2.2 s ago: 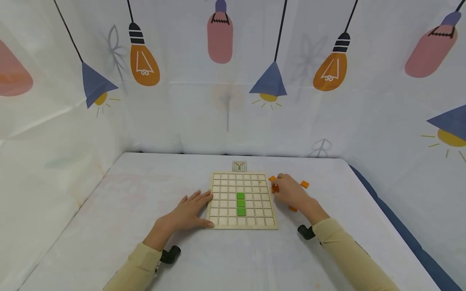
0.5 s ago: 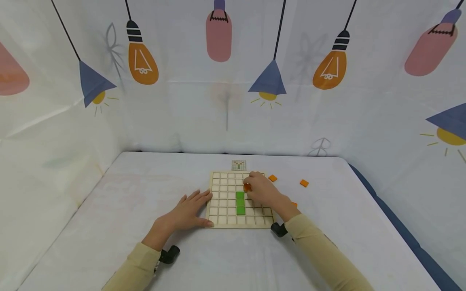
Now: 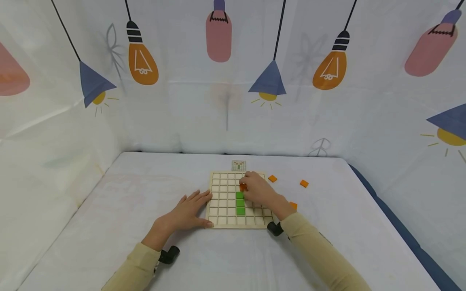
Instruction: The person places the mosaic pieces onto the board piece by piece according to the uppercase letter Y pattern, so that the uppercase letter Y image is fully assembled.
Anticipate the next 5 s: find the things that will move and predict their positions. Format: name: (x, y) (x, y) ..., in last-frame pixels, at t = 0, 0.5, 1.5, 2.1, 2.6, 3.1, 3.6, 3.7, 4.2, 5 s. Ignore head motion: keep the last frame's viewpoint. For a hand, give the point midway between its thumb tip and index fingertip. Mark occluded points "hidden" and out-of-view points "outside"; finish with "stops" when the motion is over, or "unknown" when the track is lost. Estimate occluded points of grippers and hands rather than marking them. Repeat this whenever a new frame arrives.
orange square mosaic tile: (243, 188) (238, 186) (231, 183) (227, 181) stops
right hand: (243, 190) (238, 189) (231, 185) (226, 183) (224, 182) (224, 181) (224, 182) (224, 183) (225, 183) (235, 185)

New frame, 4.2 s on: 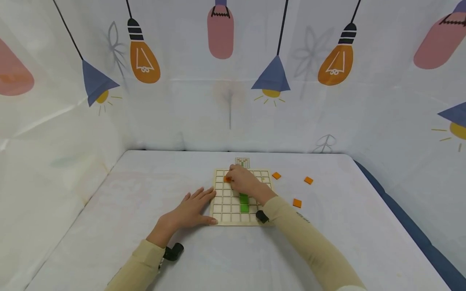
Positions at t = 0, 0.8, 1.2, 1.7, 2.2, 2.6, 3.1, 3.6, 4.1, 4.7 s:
right hand: (228, 181) (239, 182) (244, 181) (255, 179) (266, 179) (272, 177) (277, 177) stops

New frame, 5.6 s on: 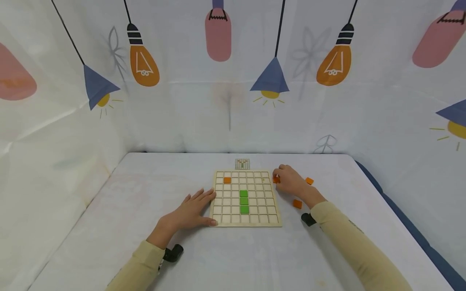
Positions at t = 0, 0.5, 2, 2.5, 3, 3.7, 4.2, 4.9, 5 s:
orange square mosaic tile: (277, 179) (275, 178) (259, 180) (252, 182) (248, 183) (240, 185) (236, 185) stops
right hand: (278, 182) (277, 180) (260, 182) (254, 184) (248, 186) (240, 187) (236, 188) stops

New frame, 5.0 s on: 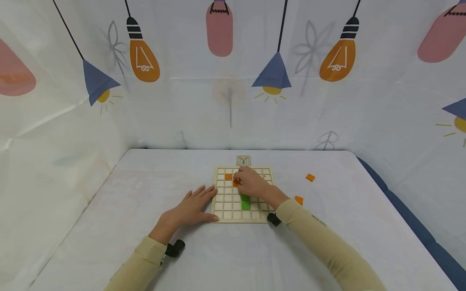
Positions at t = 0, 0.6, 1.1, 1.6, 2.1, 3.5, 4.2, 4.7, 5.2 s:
right hand: (236, 185) (237, 186) (241, 186) (250, 187) (259, 186) (286, 193) (293, 200) (299, 204) (302, 204)

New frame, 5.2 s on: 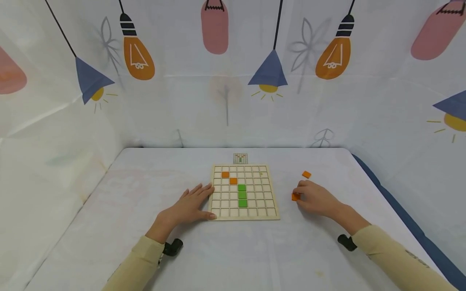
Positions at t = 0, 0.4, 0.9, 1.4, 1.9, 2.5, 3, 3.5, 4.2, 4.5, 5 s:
orange square mosaic tile: (296, 196) (295, 196) (293, 196) (288, 194) (286, 193) (280, 188) (270, 184) (265, 181) (256, 181) (254, 181) (250, 181)
right hand: (299, 201) (298, 201) (296, 200) (292, 198) (289, 197) (282, 192) (272, 187) (265, 184) (256, 183) (254, 183) (251, 183)

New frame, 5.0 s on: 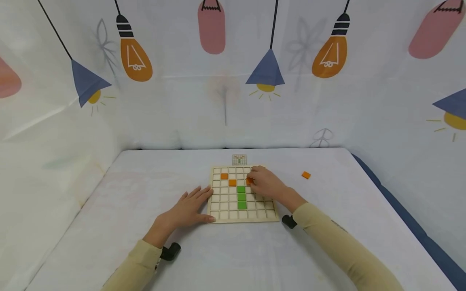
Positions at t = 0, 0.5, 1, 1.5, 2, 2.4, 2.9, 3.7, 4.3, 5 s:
right hand: (250, 184) (249, 184) (248, 185) (250, 185) (257, 185) (263, 184) (275, 182) (293, 178) (303, 176) (308, 176)

